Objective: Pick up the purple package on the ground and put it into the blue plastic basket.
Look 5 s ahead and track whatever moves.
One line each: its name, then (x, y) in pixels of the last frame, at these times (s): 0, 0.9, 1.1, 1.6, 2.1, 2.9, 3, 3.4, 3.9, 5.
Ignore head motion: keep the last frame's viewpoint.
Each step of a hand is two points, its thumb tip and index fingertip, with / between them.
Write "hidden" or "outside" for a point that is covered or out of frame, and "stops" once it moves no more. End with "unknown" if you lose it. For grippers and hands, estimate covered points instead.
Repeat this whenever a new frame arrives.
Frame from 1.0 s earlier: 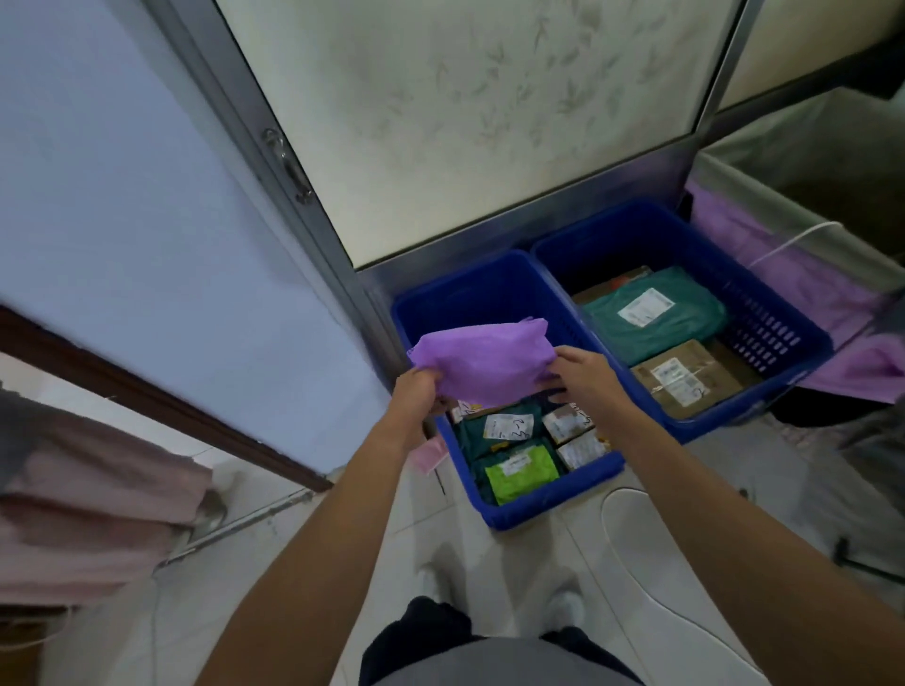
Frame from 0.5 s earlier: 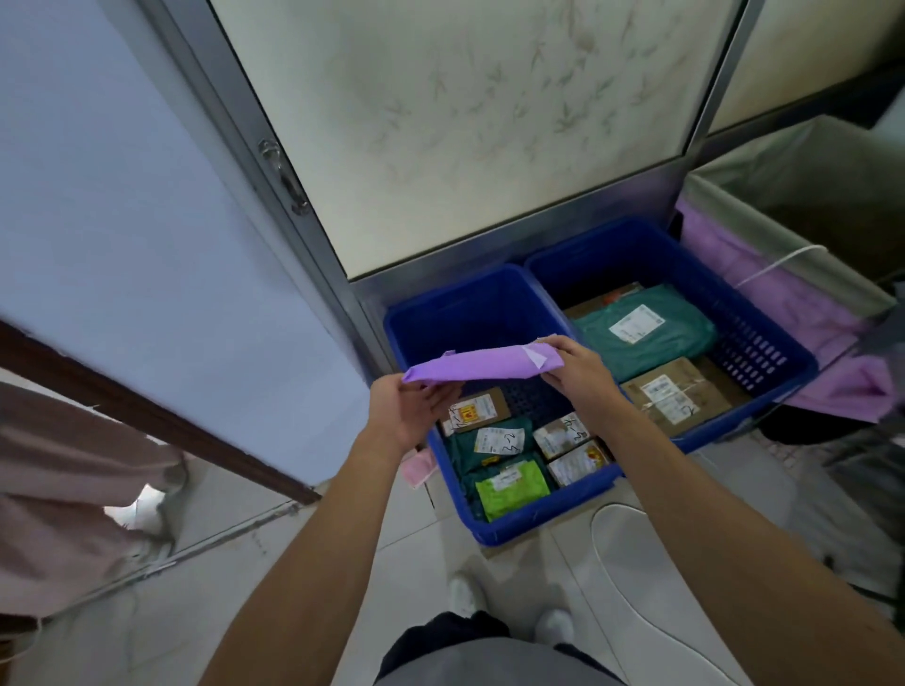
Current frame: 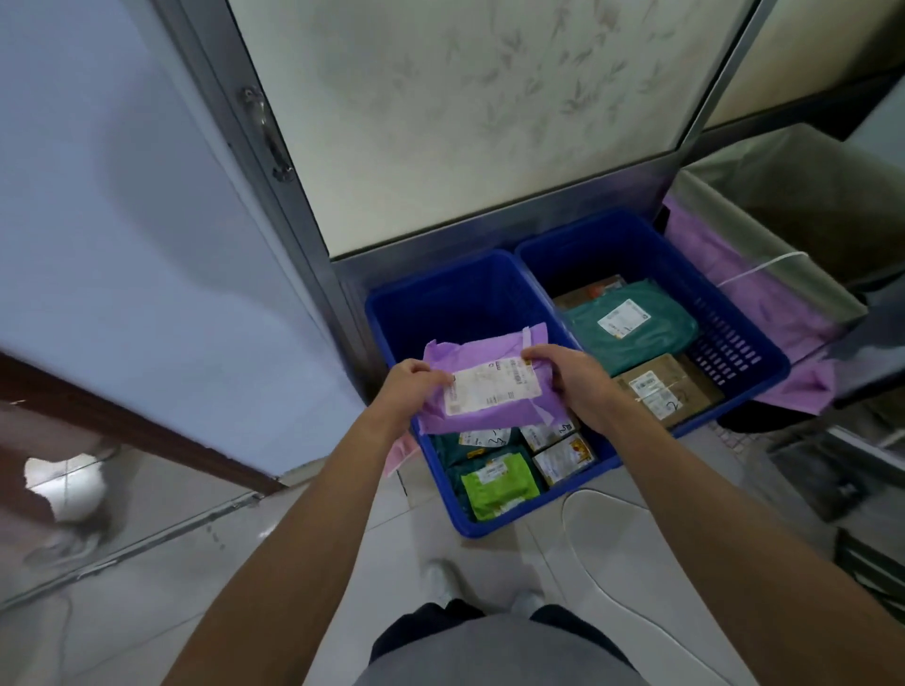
purple plastic mailer package: (489, 383) (507, 417) (507, 431) (503, 472) stops
left hand: (451, 378)/(440, 376) (468, 408)/(473, 405) (469, 420)/(475, 425) (475, 468)/(478, 478) (489, 477)/(477, 485) (518, 457)/(502, 467) (518, 452)/(506, 464) (482, 426)/(469, 439) (371, 406)/(360, 409) (324, 490)/(323, 487)
right hand: (533, 355)/(519, 363) (544, 404)/(539, 408) (538, 415)/(536, 417) (519, 458)/(523, 462) (523, 463)/(526, 470) (558, 442)/(565, 450) (558, 436)/(562, 443) (535, 405)/(543, 409) (474, 407)/(477, 414) (380, 478)/(390, 488)

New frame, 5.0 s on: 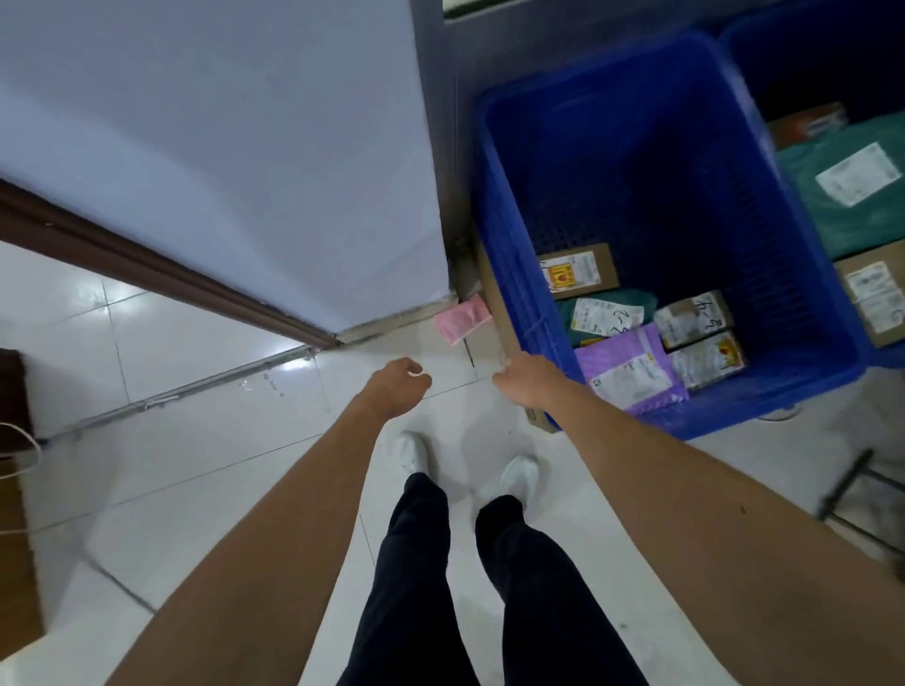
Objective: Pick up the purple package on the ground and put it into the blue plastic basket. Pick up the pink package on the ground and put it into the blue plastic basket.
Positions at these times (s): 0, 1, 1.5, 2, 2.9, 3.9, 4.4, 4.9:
pink plastic mailer package: (462, 318) (459, 325) (457, 326) (454, 327) (425, 296) (608, 206) (712, 198) (725, 311)
left hand: (427, 380)/(420, 373) (447, 344)/(444, 347) unknown

